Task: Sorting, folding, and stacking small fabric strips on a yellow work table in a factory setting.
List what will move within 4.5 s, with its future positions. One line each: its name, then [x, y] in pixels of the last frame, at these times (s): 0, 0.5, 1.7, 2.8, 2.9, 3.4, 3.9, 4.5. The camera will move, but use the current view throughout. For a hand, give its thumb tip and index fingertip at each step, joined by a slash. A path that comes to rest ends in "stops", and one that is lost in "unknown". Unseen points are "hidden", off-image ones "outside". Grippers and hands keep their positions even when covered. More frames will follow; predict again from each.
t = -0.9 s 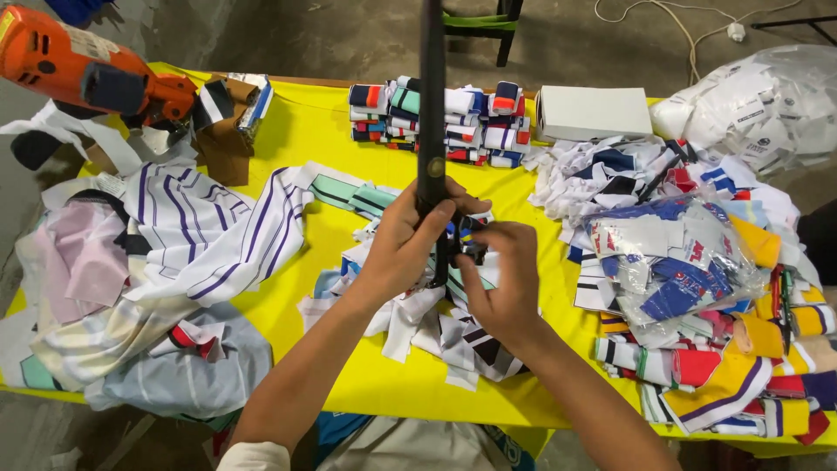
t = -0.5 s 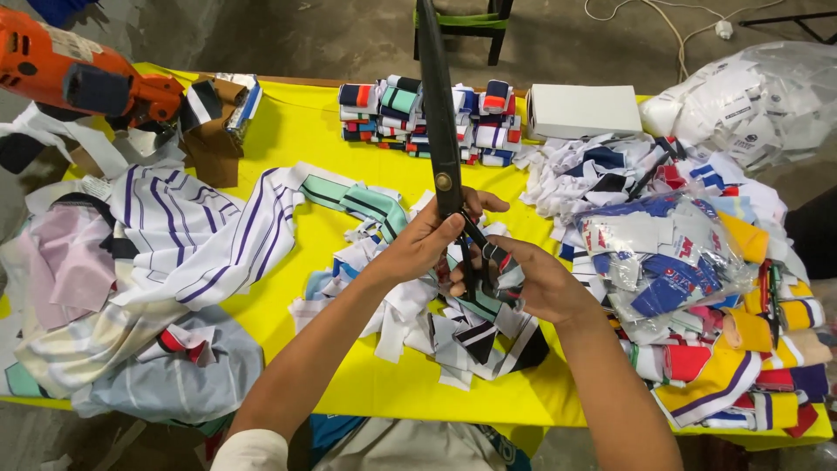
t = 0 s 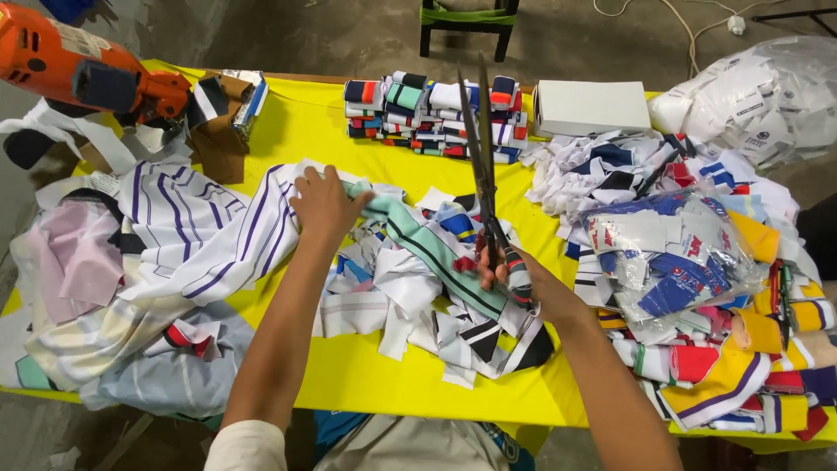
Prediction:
large black tailor's scissors: [488, 200] [535, 189] [524, 202] [472, 226] [464, 228] [445, 243] stops
mint green fabric strip with black stripes and white edge: [416, 235] [358, 152] [352, 138] [359, 117] [349, 113] [333, 106] [362, 119] [360, 113]
left hand: [367, 194]/[331, 179] [281, 56]/[274, 36] [367, 147]/[364, 113] [397, 160]/[366, 104] [391, 161]/[362, 97] [376, 150]/[321, 61] [406, 185]/[372, 75] [409, 186]/[383, 85]
right hand: [491, 269]/[481, 267] [529, 252]/[507, 245] [487, 262]/[493, 241] [465, 280]/[461, 279] [485, 301]/[462, 289] [484, 324]/[455, 309] [468, 328]/[455, 308] [468, 322]/[461, 307]

